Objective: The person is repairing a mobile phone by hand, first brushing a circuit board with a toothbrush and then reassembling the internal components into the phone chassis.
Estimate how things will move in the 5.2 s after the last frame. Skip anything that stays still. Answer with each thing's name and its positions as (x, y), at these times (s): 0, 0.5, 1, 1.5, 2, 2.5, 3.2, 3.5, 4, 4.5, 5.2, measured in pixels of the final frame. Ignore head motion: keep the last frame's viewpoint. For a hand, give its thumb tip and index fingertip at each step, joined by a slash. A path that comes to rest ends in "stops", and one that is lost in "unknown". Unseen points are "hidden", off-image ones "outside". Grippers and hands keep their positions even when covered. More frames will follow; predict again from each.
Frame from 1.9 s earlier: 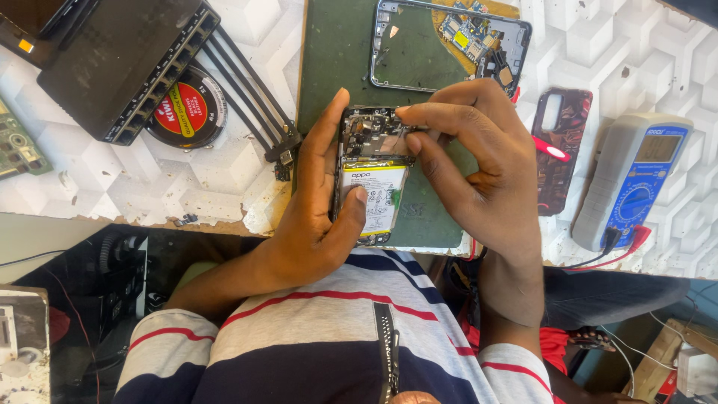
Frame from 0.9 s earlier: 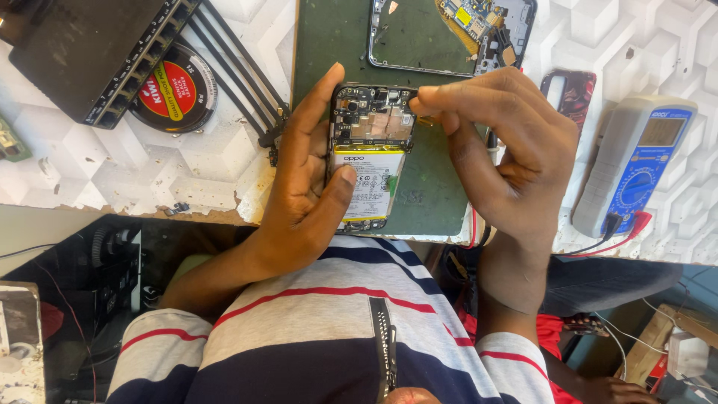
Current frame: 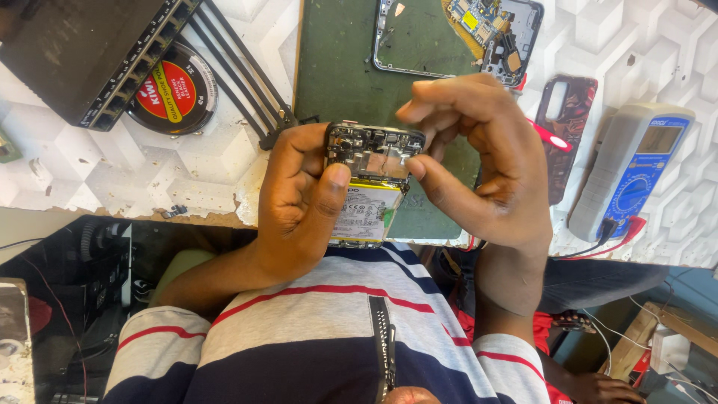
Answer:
open phone chassis with white battery: (369, 185) (363, 195) (358, 199) (350, 195) (356, 197) (350, 197) (340, 171) (350, 178) (358, 183) (365, 183) (357, 178)
phone motherboard with copper shield: (374, 154) (365, 173) (353, 171) (350, 167) (357, 173) (350, 166) (336, 135) (349, 145) (359, 151) (411, 139) (393, 159)
left hand: (340, 173)/(344, 136) (367, 187)/(352, 158) (365, 184)/(350, 151) (353, 181)/(342, 149) (357, 186)/(348, 154) (342, 182)/(343, 152) (339, 172)/(334, 107) (353, 189)/(339, 93) (357, 201)/(351, 91) (357, 202)/(338, 95) (368, 183)/(354, 97)
right hand: (417, 158)/(434, 103) (406, 176)/(414, 143) (377, 172)/(360, 156) (394, 167)/(391, 143) (399, 182)/(405, 162) (408, 178)/(394, 162) (395, 154)/(400, 128) (393, 148)/(390, 117) (379, 157)/(369, 134) (434, 143)/(455, 125) (425, 154)/(456, 120)

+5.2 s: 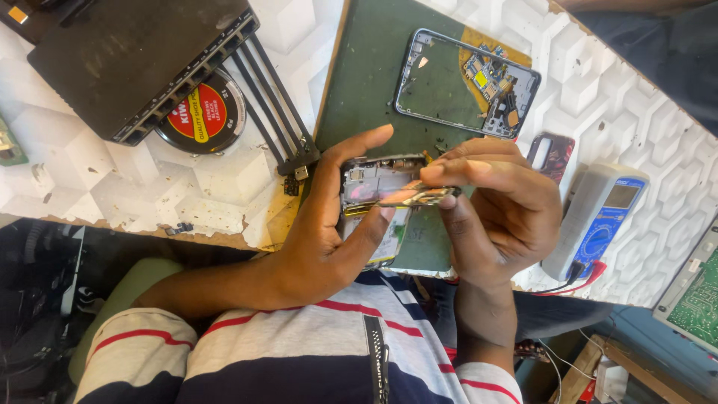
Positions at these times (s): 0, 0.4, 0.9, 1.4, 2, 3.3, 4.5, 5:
open phone chassis with white battery: (378, 209) (374, 216) (392, 220) (393, 221) (389, 207) (382, 211) (389, 215) (393, 211)
phone motherboard with copper shield: (416, 195) (462, 202) (482, 209) (479, 200) (415, 170) (397, 174) (403, 176) (403, 175)
left hand: (386, 214)/(383, 136) (393, 209)/(390, 170) (418, 214)/(415, 171) (424, 224)/(414, 169) (378, 214)/(411, 138) (380, 204)/(409, 138) (396, 187)/(417, 146) (401, 193)/(415, 155)
right hand: (444, 192)/(478, 167) (486, 200)/(528, 179) (504, 204)/(542, 188) (502, 197)/(539, 183) (436, 179)/(455, 161) (409, 186)/(412, 157) (421, 195)/(428, 139) (426, 195)/(438, 148)

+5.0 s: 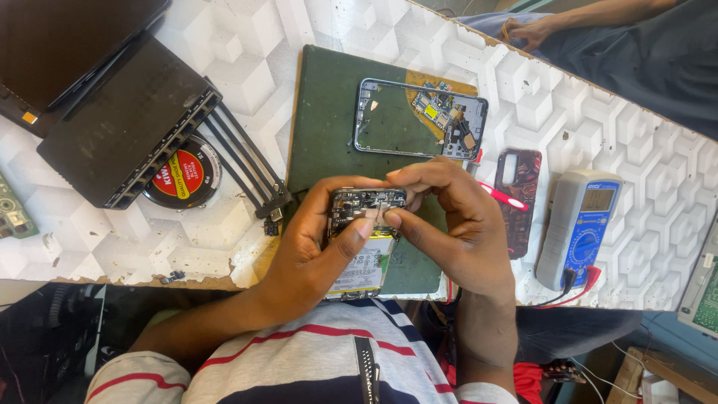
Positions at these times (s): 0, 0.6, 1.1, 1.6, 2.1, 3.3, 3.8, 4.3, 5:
open phone chassis with white battery: (361, 242) (366, 242) (367, 248) (369, 252) (371, 253) (374, 250) (374, 249) (371, 247) (365, 238)
phone motherboard with copper shield: (367, 209) (371, 209) (372, 214) (377, 219) (382, 222) (386, 220) (385, 218) (382, 219) (372, 203)
left hand: (364, 225)/(375, 190) (369, 224)/(378, 208) (373, 230)/(378, 219) (375, 233)/(379, 223) (380, 238)/(382, 229) (363, 247)/(389, 203) (374, 247)/(387, 209) (377, 242)/(389, 208) (357, 213)/(385, 194)
right hand: (391, 225)/(394, 182) (399, 206)/(409, 162) (392, 201)/(386, 190) (393, 207)/(387, 193) (372, 221)/(375, 198) (377, 218)/(380, 196) (374, 215)/(377, 194) (379, 217)/(379, 190) (443, 183)/(423, 184)

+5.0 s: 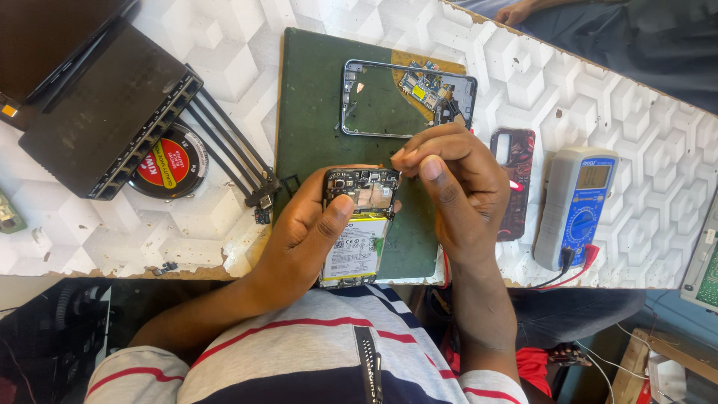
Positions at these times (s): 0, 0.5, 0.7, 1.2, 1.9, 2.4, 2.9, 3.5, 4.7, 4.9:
open phone chassis with white battery: (357, 226) (357, 230) (359, 226) (363, 221) (351, 226) (349, 222) (343, 212) (343, 210) (345, 220) (343, 218)
phone motherboard with copper shield: (361, 190) (355, 187) (359, 182) (366, 179) (351, 182) (351, 177) (340, 165) stops
left hand: (346, 200)/(375, 180) (350, 204)/(370, 176) (356, 199)/(372, 170) (354, 204)/(372, 157) (341, 202)/(361, 161) (339, 196)/(362, 157) (321, 185)/(349, 144) (316, 181)/(351, 146) (319, 183)/(354, 156) (321, 179)/(356, 164)
right hand: (431, 163)/(412, 167) (481, 142)/(458, 142) (641, 230)/(586, 216) (363, 269)/(369, 248) (367, 235)/(370, 206) (363, 226)/(362, 196) (363, 221)/(359, 188) (349, 215)/(339, 191) (350, 224)/(336, 200) (346, 225)/(333, 203)

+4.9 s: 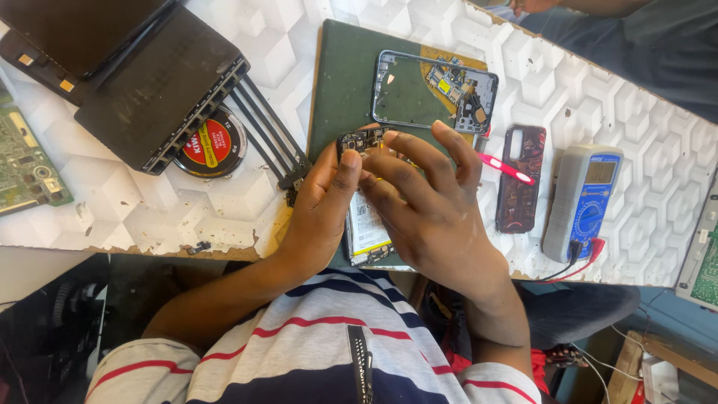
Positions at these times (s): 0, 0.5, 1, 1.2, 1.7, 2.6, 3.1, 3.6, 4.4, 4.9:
open phone chassis with white battery: (368, 195) (368, 199) (425, 199) (447, 207) (448, 203) (416, 195) (421, 206) (424, 209) (423, 207) (418, 209)
phone motherboard with copper shield: (367, 149) (368, 159) (375, 185) (403, 213) (402, 214) (379, 208) (384, 214) stops
left hand: (351, 155)/(380, 146) (350, 170)/(380, 139) (345, 189)/(384, 145) (387, 218)/(416, 171) (398, 226)/(419, 199) (393, 213)/(405, 224) (396, 221)/(395, 241) (397, 218)/(406, 236) (401, 213)/(414, 231) (401, 215)/(400, 243)
right hand: (373, 198)/(363, 176) (409, 211)/(435, 164) (471, 205)/(484, 168) (509, 187)/(515, 160) (510, 176)/(514, 147) (409, 234)/(418, 210) (408, 241)/(416, 221) (413, 244)/(417, 224) (416, 231)/(421, 215) (410, 235)/(417, 217)

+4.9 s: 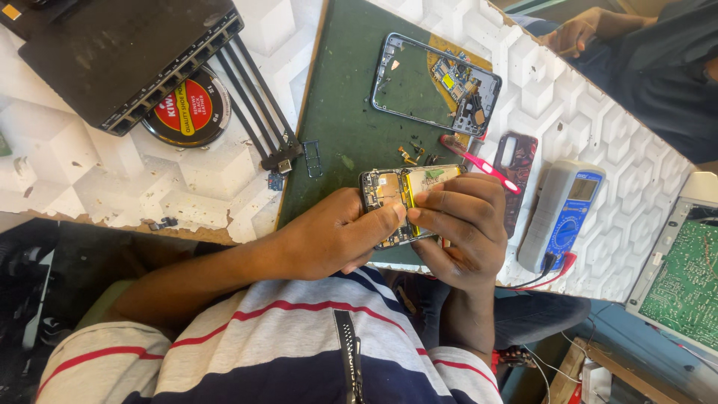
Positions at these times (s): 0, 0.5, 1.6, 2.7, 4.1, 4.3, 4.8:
open phone chassis with white battery: (417, 205) (416, 203) (416, 205) (422, 215) (442, 223) (392, 218) (389, 236)
phone motherboard with copper shield: (385, 204) (384, 203) (383, 202) (386, 214) (428, 187) (402, 173) (400, 199)
left hand: (399, 211)/(394, 240) (398, 209)/(403, 231) (398, 211)/(400, 233) (396, 224)/(382, 248) (397, 238)/(412, 197) (394, 197)/(400, 175) (396, 215)/(398, 189)
right hand: (404, 231)/(416, 214) (408, 230)/(409, 215) (409, 237)/(408, 213) (406, 236)/(421, 213) (470, 272)/(484, 235) (426, 271)/(443, 241) (430, 226)/(428, 212)

